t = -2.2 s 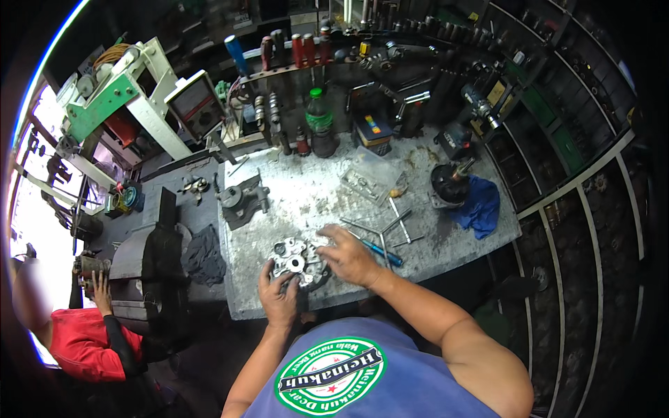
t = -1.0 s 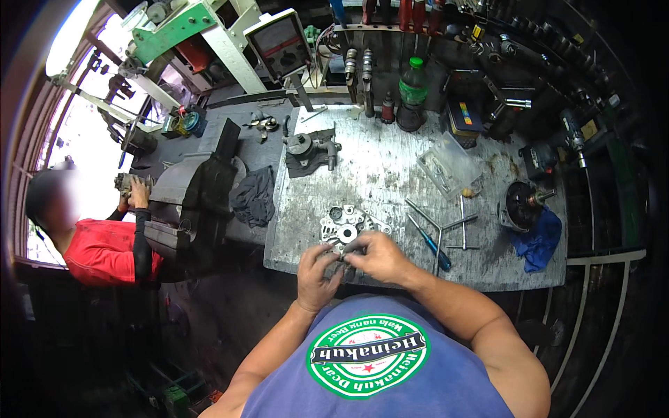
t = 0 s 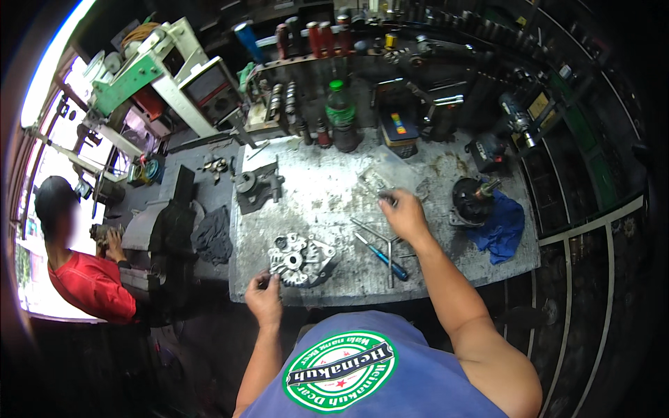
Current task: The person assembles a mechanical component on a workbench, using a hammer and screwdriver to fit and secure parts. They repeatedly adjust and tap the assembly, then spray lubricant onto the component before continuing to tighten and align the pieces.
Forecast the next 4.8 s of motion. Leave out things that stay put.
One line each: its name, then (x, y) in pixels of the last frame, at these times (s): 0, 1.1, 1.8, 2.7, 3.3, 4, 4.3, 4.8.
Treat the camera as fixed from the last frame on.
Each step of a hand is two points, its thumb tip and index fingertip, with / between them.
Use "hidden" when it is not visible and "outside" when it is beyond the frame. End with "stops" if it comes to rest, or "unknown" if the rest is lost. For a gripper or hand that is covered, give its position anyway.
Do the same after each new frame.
silver alternator housing: (301, 260) (301, 260) (304, 266) (309, 256) (312, 257) stops
Y-shaped socket wrench: (390, 241) (390, 241) (390, 241) (395, 240) (384, 226) (287, 234) (262, 231) (263, 229)
left hand: (275, 276)/(271, 274) (273, 275)/(268, 275) (282, 278)/(267, 268) (281, 250)/(279, 247) (284, 248)/(279, 245) (286, 251)/(283, 242) (289, 248)/(285, 240) (283, 244)/(284, 239)
right hand: (378, 203)/(379, 197) (379, 187)/(376, 186) (284, 247)/(284, 243) (401, 230)/(395, 224) (382, 234)/(380, 213) (295, 239)/(296, 235) (280, 240)/(284, 234) (266, 244)/(272, 238)

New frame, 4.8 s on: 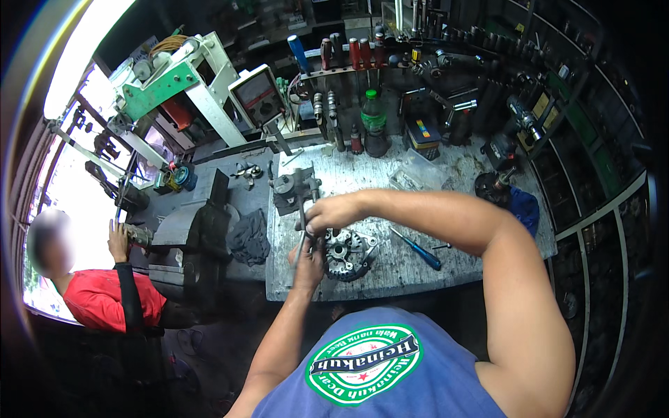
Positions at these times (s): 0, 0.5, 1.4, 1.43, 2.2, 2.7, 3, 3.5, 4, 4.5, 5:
silver alternator housing: (348, 254) (343, 262) (358, 252) (358, 252) (351, 252) (356, 259) (351, 271) (355, 256) (351, 271) (356, 261) (360, 265)
Y-shaped socket wrench: (304, 223) (300, 232) (312, 242) (314, 242) (312, 231) (303, 229) (307, 223) (313, 231) (304, 225) (358, 231) (348, 230)
left hand: (319, 241)/(319, 237) (318, 243)/(318, 241) (328, 240)/(327, 236) (328, 240)/(327, 237) (324, 239)/(323, 237) (329, 241)/(329, 242) (331, 242)/(327, 237) (328, 239)/(325, 237) (332, 243)/(325, 234) (351, 248)/(351, 236) (349, 249)/(342, 230)
right hand: (307, 237)/(310, 234) (310, 239)/(305, 228) (296, 232)/(298, 224) (304, 235)/(305, 226) (302, 220)/(301, 215) (306, 240)/(308, 230) (303, 240)/(312, 231) (319, 239)/(319, 235) (310, 238)/(313, 236) (360, 235)/(363, 232) (350, 241)/(352, 235)

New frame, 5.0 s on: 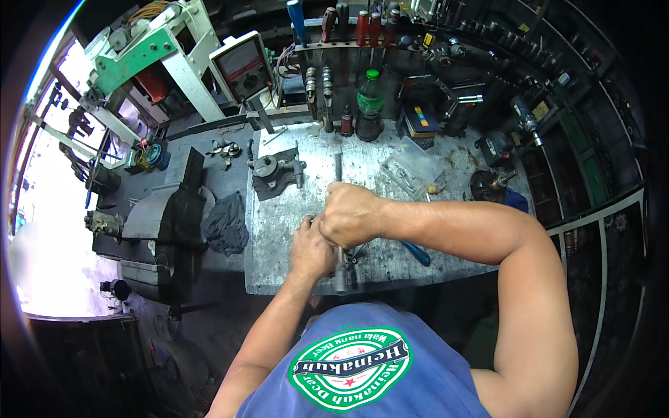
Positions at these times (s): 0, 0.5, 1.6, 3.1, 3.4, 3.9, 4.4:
silver alternator housing: (345, 256) (335, 249) (331, 236) (332, 237) (336, 232) (335, 236) (346, 242)
Y-shaped socket wrench: (340, 225) (357, 241) (349, 239) (359, 229) (347, 250) (362, 219) (360, 224)
left hand: (335, 241)/(328, 220) (340, 260)/(342, 240) (347, 251)/(346, 243) (348, 248)/(350, 236) (349, 246)/(350, 235) (353, 245)/(352, 232) (348, 264)/(346, 218)
right hand: (340, 236)/(343, 230) (355, 245)/(359, 243) (352, 245)/(359, 238) (366, 209)/(387, 157) (357, 256)/(356, 242) (341, 229)/(315, 222) (353, 241)/(362, 236)

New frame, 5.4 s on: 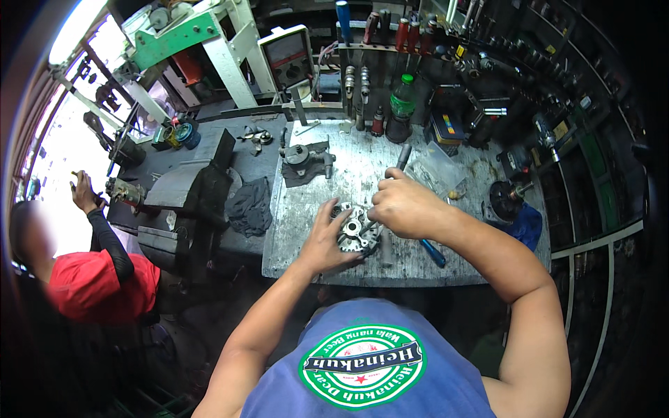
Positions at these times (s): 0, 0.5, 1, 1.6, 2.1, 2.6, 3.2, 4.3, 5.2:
Y-shaped socket wrench: (385, 199) (368, 233) (340, 238) (349, 227) (358, 221) (360, 227) (347, 225) (363, 236) (384, 218)
left hand: (358, 254)/(349, 213) (353, 248)/(351, 232) (353, 242)/(355, 236) (354, 238)/(355, 227) (354, 240)/(358, 230) (358, 244)/(355, 213) (356, 257)/(358, 215) (358, 258)/(357, 208) (344, 257)/(340, 222)
right hand: (383, 221)/(381, 221) (364, 244)/(365, 243) (348, 232)/(341, 226) (354, 235)/(351, 228) (351, 235)/(347, 230) (360, 233)/(354, 221) (337, 238)/(355, 227) (366, 244)/(368, 239) (374, 236)/(372, 234)

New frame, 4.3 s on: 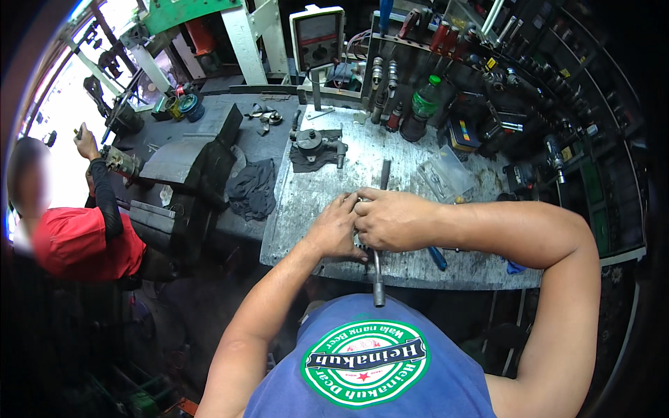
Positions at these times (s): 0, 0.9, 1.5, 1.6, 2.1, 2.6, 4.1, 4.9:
silver alternator housing: (364, 232) (359, 228) (347, 216) (366, 238) (356, 221) (349, 223) (366, 231) (356, 223)
Y-shaped socket wrench: (376, 232) (400, 216) (338, 235) (347, 231) (351, 233) (346, 217) (341, 227) (382, 225)
left hand: (362, 253)/(367, 202) (350, 251)/(350, 214) (348, 244)/(347, 233) (345, 240)/(345, 232) (344, 241)/(343, 229) (346, 235)/(344, 225) (365, 242)/(360, 205) (361, 248)/(353, 203)
right hand: (379, 240)/(380, 236) (388, 233)/(386, 231) (340, 249)/(356, 238) (329, 238)/(340, 232) (346, 236)/(346, 227) (341, 232)/(340, 221) (344, 234)/(353, 224) (378, 233)/(378, 231)

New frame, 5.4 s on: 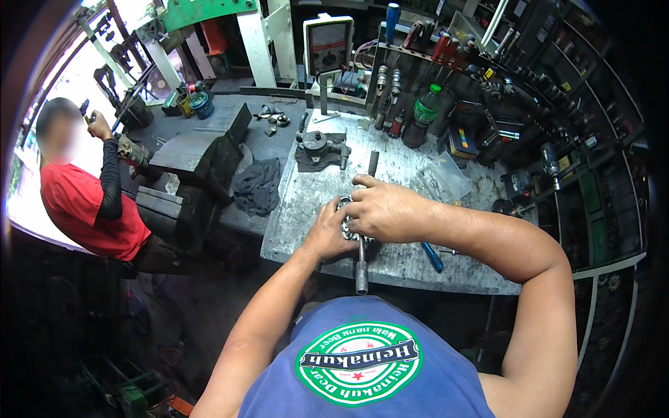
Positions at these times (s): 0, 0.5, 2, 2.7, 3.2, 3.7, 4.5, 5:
Y-shaped socket wrench: (365, 222) (355, 221) (363, 222) (364, 216) (367, 200) (355, 189) (347, 195) (347, 198)
left hand: (359, 245)/(355, 204) (360, 247)/(351, 204) (361, 245)/(352, 203) (357, 239)/(345, 200) (359, 248)/(341, 198) (363, 251)/(346, 203) stops
right hand: (367, 233)/(368, 230) (352, 229)/(360, 224) (359, 236)/(367, 230) (365, 230)/(369, 226) (362, 207)/(364, 205) (362, 205)/(362, 202) (352, 205)/(354, 201) (347, 212)/(352, 208)

